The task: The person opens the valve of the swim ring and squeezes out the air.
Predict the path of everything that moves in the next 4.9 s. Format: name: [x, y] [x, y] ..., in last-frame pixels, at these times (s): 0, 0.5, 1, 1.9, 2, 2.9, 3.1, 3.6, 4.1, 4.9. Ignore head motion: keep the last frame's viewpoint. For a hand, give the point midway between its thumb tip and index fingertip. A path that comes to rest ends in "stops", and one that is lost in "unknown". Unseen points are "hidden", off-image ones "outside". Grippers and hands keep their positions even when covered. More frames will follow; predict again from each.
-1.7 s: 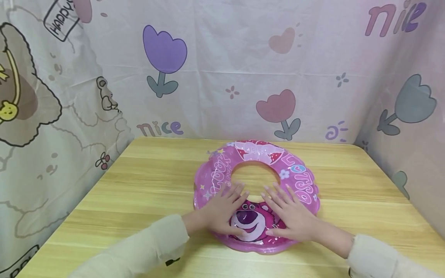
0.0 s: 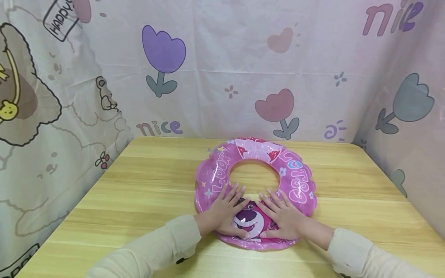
pink inflatable swim ring: [256, 194] [256, 194] [256, 195] [246, 198] stops

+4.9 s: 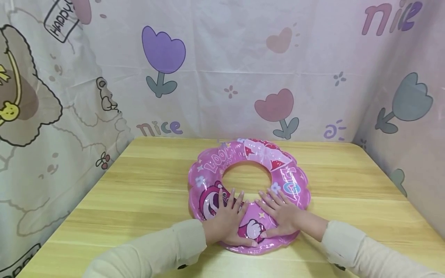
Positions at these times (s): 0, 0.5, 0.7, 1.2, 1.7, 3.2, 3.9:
pink inflatable swim ring: [249, 196] [249, 195] [249, 196] [249, 196] [249, 196] [248, 189] [247, 185]
right hand: [256, 219] [256, 219] [256, 218] [255, 219] [257, 209] [266, 185] [265, 184]

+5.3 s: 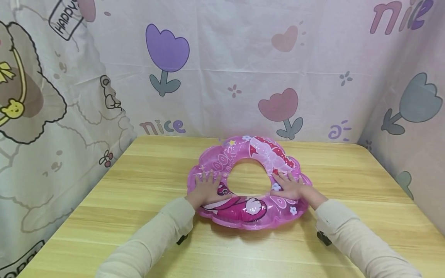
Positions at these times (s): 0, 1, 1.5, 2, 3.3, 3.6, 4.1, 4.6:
pink inflatable swim ring: [250, 184] [251, 190] [251, 192] stops
left hand: [222, 186] [221, 182] [231, 190] [241, 212] unknown
right hand: [268, 184] [269, 184] [263, 190] [250, 212] [248, 219] stops

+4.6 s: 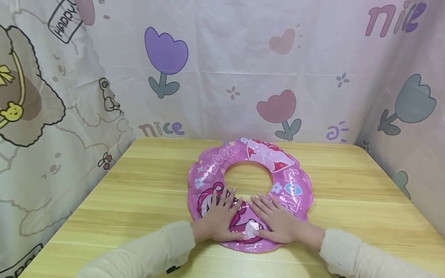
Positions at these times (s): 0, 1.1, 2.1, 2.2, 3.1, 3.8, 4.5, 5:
left hand: [240, 218] [229, 210] [230, 207] [229, 207] [230, 208] [244, 224] [244, 227] [231, 218]
right hand: [248, 219] [264, 204] [264, 203] [264, 202] [263, 205] [251, 225] [250, 227] [262, 218]

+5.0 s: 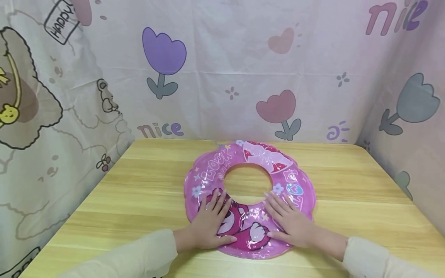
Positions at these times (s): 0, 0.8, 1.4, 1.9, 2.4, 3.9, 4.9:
pink inflatable swim ring: [250, 199] [249, 198] [249, 197] [249, 198] [249, 198] [248, 187] [249, 195]
left hand: [229, 220] [229, 221] [229, 219] [223, 203] [216, 181] unknown
right hand: [261, 220] [264, 220] [264, 218] [267, 203] [274, 183] [270, 186] [256, 194]

